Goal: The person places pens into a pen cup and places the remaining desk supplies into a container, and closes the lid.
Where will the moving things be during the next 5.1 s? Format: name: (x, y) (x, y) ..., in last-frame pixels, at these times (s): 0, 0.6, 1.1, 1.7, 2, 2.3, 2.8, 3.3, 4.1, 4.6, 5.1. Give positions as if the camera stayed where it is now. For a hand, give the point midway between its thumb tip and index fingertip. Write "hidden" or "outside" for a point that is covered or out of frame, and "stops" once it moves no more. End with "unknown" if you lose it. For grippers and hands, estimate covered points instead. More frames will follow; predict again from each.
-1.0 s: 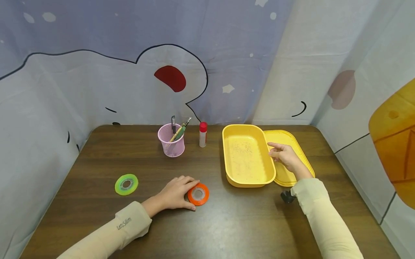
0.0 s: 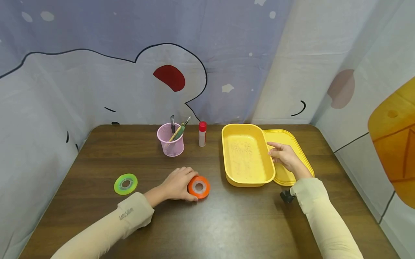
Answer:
orange tape roll: (199, 187) (215, 166) (230, 152) (238, 149) (239, 151) (239, 154) stops
left hand: (197, 185) (213, 166) (226, 152) (234, 148) (236, 152) (235, 153) (234, 154) (235, 148) (198, 149) (167, 154) (146, 168)

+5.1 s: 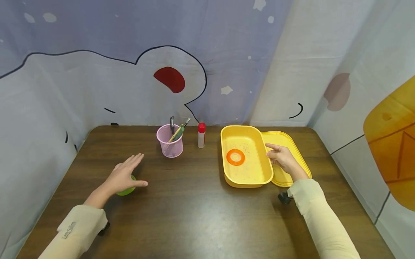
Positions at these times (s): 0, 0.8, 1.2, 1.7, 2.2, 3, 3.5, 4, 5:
green tape roll: (126, 188) (126, 188) (125, 184) (129, 176) (145, 167) (183, 157) (205, 157) (223, 157) (239, 167)
left hand: (145, 168) (128, 182) (127, 183) (129, 175) (145, 167) (183, 158) (204, 157) (221, 157) (237, 165)

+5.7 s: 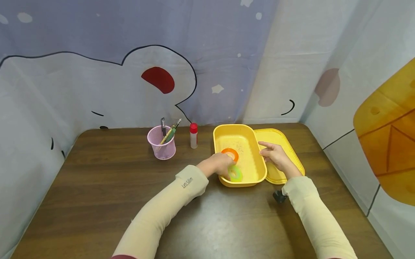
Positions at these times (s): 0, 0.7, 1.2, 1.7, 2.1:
left hand: (230, 173) (230, 151) (208, 127) (193, 127) (192, 132)

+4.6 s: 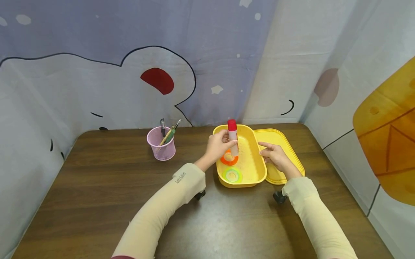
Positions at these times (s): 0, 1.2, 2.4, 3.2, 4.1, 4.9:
glue stick with red cap: (233, 138) (245, 159) (251, 165) stops
left hand: (232, 138) (243, 157) (242, 153) (227, 142) (212, 142) (213, 143)
right hand: (256, 147) (256, 147) (256, 147) (282, 149) (298, 161) (297, 166)

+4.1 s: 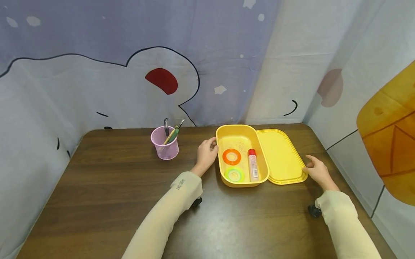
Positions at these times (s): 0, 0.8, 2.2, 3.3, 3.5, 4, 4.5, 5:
yellow container lid: (281, 156) (281, 156) (283, 155) (290, 141) (289, 141) (286, 139) (280, 137) (272, 137)
right hand: (301, 161) (300, 167) (305, 163) (317, 150) (316, 149) (312, 145) (301, 141) (286, 139)

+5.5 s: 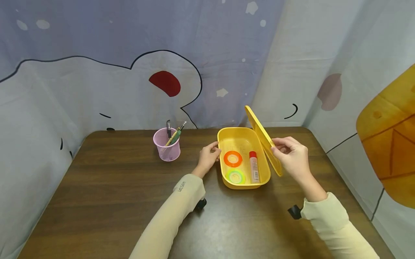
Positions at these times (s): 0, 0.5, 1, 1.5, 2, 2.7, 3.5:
yellow container lid: (264, 140) (256, 142) (252, 145) (247, 149) (244, 152) stops
right hand: (269, 144) (252, 150) (238, 157) (227, 163) (221, 168) (227, 163) (254, 147)

